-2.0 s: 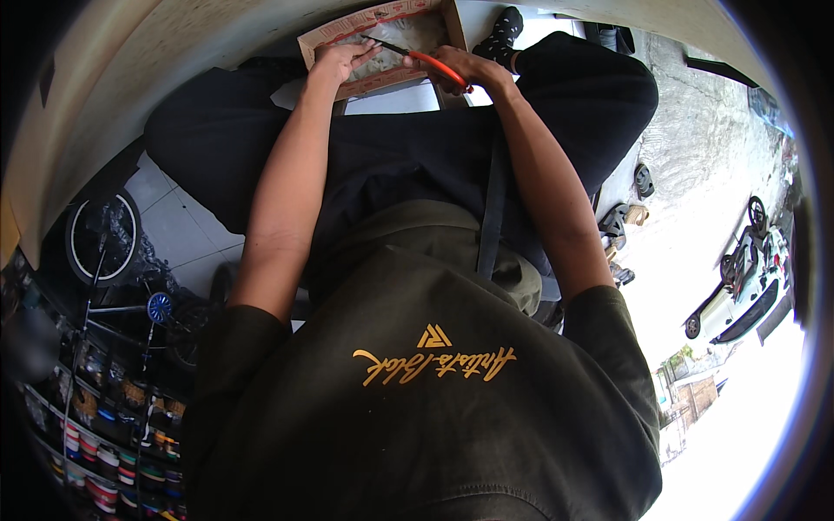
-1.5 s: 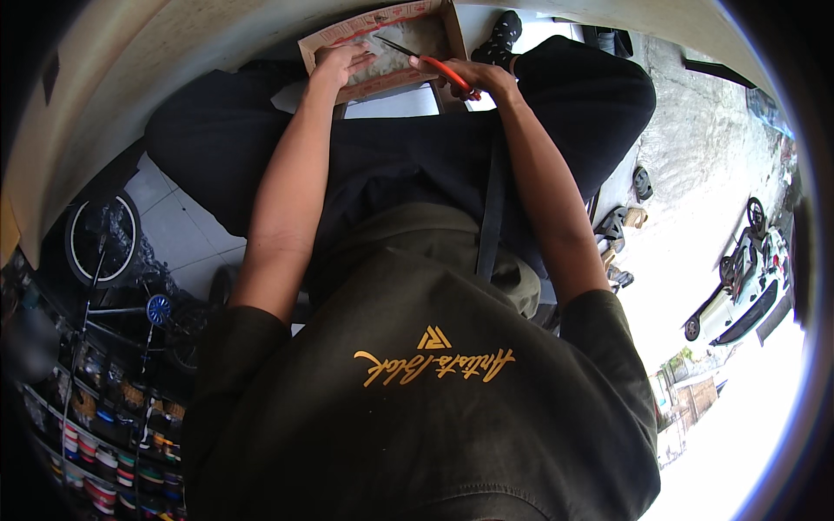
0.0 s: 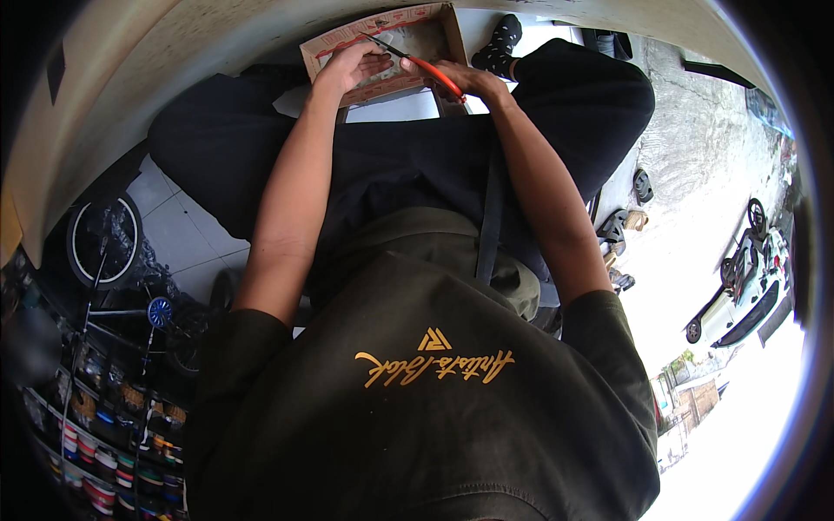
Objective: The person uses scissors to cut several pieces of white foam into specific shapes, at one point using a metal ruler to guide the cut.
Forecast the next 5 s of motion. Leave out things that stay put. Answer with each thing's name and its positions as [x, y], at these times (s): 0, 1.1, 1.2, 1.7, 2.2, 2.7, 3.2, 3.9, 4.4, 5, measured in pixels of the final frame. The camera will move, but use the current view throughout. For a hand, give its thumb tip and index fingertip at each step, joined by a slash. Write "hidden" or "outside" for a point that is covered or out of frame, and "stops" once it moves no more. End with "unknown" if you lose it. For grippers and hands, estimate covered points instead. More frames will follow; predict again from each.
orange-handled scissors: [413, 60] [430, 69] [430, 71] [454, 74] hidden hidden hidden hidden hidden hidden
left hand: [378, 47]/[380, 49] [362, 74]/[358, 78] [370, 71]/[364, 73] [389, 78]/[378, 77] [517, 155]/[503, 138] unknown
right hand: [406, 68]/[446, 92] [430, 73]/[447, 87] [429, 76]/[449, 86] [450, 111]/[487, 92] unknown

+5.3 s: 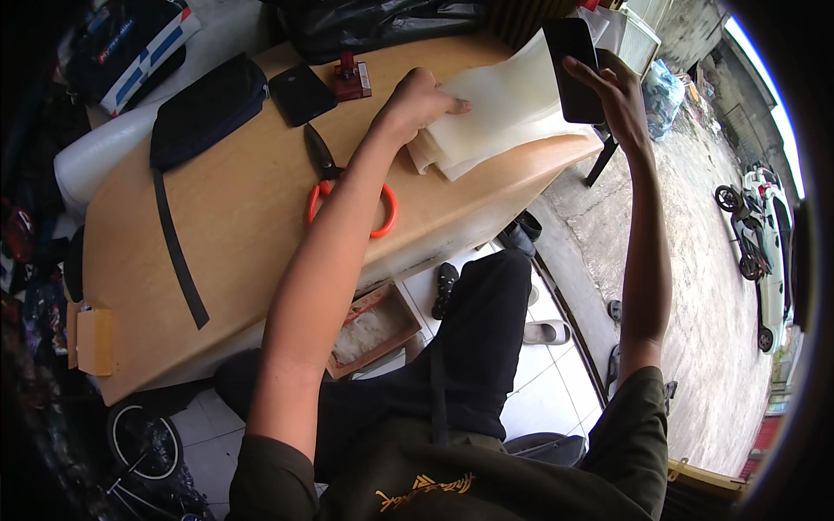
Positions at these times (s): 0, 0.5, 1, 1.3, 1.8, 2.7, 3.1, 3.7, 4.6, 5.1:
orange-handled scissors: [335, 181] [335, 181] [335, 181] [335, 181] [335, 181] [335, 181] [339, 180] [387, 190] [410, 377] [403, 373]
small black box: [575, 70] [529, 143] [531, 99] [522, 93] [506, 86] [509, 88] [509, 88] [509, 88] hidden hidden
white foam sheet: [508, 94] [486, 73] [480, 70] [467, 75] [453, 77] [308, 142] [258, 287] [319, 351] [312, 347] [303, 346]
left hand: [468, 108]/[450, 101] [444, 70]/[457, 87] [436, 69]/[451, 83] [427, 72]/[449, 85] [429, 74]/[442, 82] [261, 143]/[277, 126] [259, 340]/[241, 320] [355, 413]/[354, 400] [345, 362]/[339, 357] [348, 357]/[342, 350]
right hand: [570, 63]/[578, 58] [522, 126]/[527, 146] [536, 77]/[524, 90] [528, 74]/[525, 89] [515, 68]/[524, 93] [532, 84]/[541, 123] [351, 205]/[392, 199] [391, 198]/[402, 193] [403, 404]/[441, 389] [394, 393]/[433, 383]

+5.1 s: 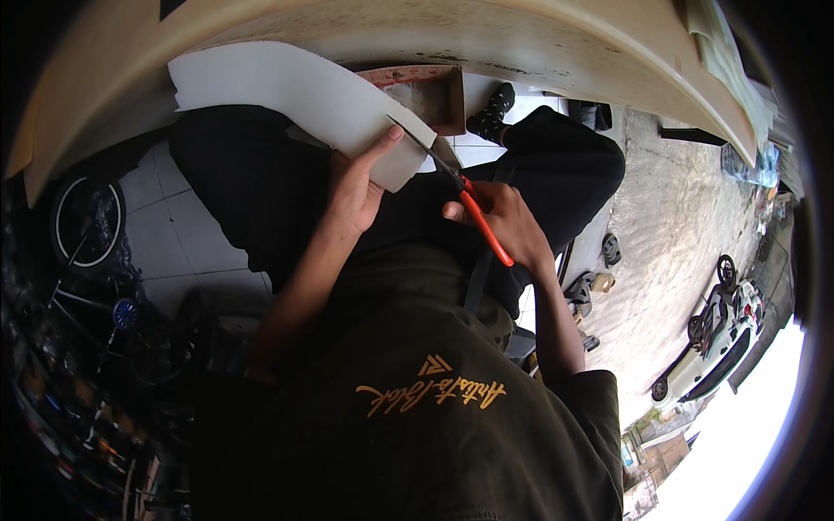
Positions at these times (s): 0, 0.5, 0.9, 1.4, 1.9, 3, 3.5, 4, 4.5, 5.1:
orange-handled scissors: [463, 189] [467, 208] [470, 207] [474, 199] [474, 203] [463, 205] stops
white foam sheet: [319, 95] [318, 98] [324, 97] [329, 104] [341, 106] [350, 117] [348, 116] [344, 120] [352, 137] [377, 174]
left hand: [398, 133]/[384, 117] [402, 141]/[381, 115] [402, 139]/[381, 112] [410, 147]/[386, 116] [406, 149]/[381, 115] [398, 150]/[384, 125] [393, 149]/[384, 130] [395, 156]/[381, 125] [392, 159]/[369, 119] [390, 159]/[374, 136]
right hand: [442, 211]/[480, 215] [444, 241]/[478, 231] [451, 240]/[488, 232] [457, 242]/[490, 225] [458, 242]/[482, 220] [447, 239]/[470, 217] [442, 242]/[465, 211] [435, 248]/[466, 217] [435, 254]/[462, 211] [438, 245]/[469, 226]

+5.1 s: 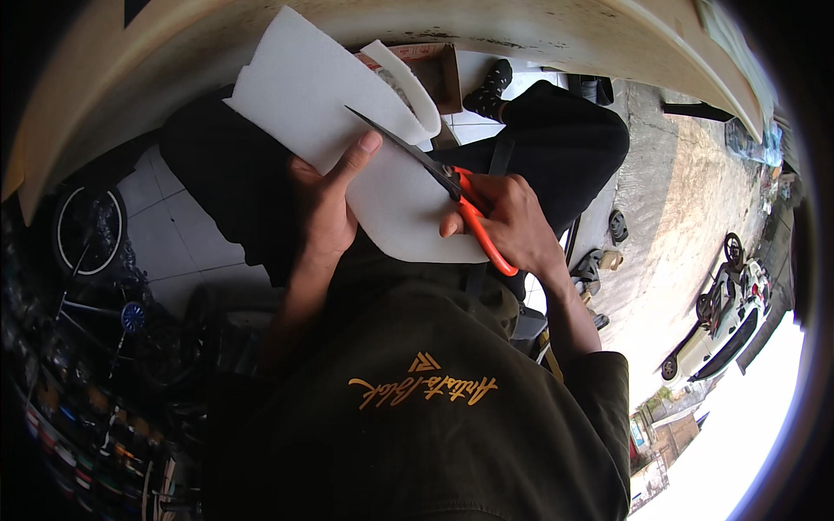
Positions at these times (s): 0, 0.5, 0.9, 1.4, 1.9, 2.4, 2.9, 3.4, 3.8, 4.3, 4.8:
white foam sheet: [365, 156] [369, 165] [376, 160] [376, 156] [382, 160] [379, 160] [384, 174] stops
left hand: [377, 140]/[361, 117] [382, 148]/[358, 116] [390, 149]/[367, 120] [398, 155]/[380, 131] [409, 165]/[383, 127] [405, 164]/[380, 123] [391, 152]/[411, 103] [360, 136]/[430, 122] [371, 129]/[429, 126] [393, 145]/[427, 126] [369, 126]/[411, 103]
right hand: [435, 227]/[468, 206] [438, 247]/[464, 198] [434, 237]/[464, 205] [440, 254]/[461, 203] [438, 251]/[466, 213] [434, 245]/[472, 217] [437, 256]/[464, 227] [436, 252]/[462, 225] [432, 249]/[459, 226] [436, 250]/[452, 227] [429, 238]/[457, 227]

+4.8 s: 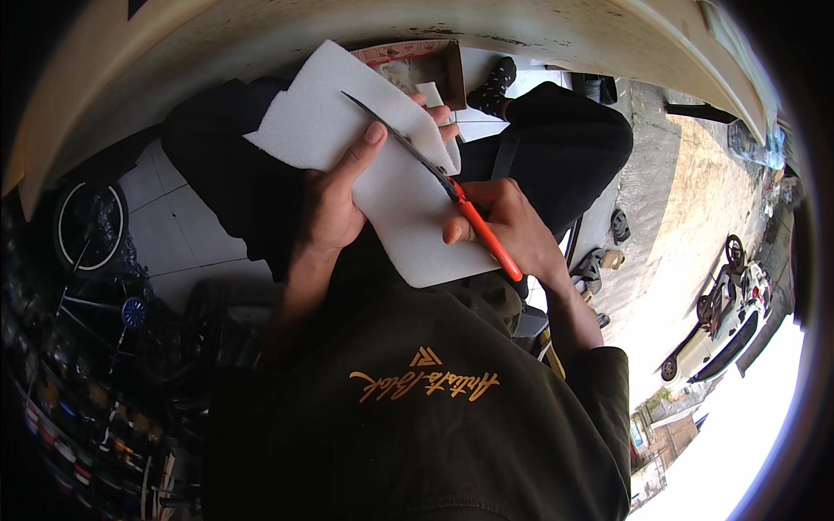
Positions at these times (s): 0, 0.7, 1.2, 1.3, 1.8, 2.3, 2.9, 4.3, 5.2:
orange-handled scissors: [455, 191] [455, 198] [458, 193] [454, 193] [445, 191] [450, 185] [464, 169] [462, 185] [567, 160]
white foam sheet: [388, 169] [384, 179] [396, 184] [395, 184] [398, 190] [397, 183] [395, 172] [367, 158] [429, 144]
narrow white foam strip: hidden hidden hidden hidden hidden hidden hidden [375, 62] [529, 130]
left hand: [374, 121]/[416, 98] [348, 138]/[400, 69] [415, 162]/[458, 122] [413, 165]/[455, 125] [414, 182]/[451, 142] [400, 159]/[417, 108] [384, 127]/[395, 101] [352, 103]/[374, 95] [445, 144]/[459, 101]
right hand: [433, 234]/[461, 224] [436, 235]/[461, 231] [455, 245]/[465, 228] [447, 239]/[465, 231] [444, 235]/[458, 237] [470, 237]/[459, 235] [476, 217]/[474, 221] [476, 279]/[436, 192] [487, 148]/[514, 114]

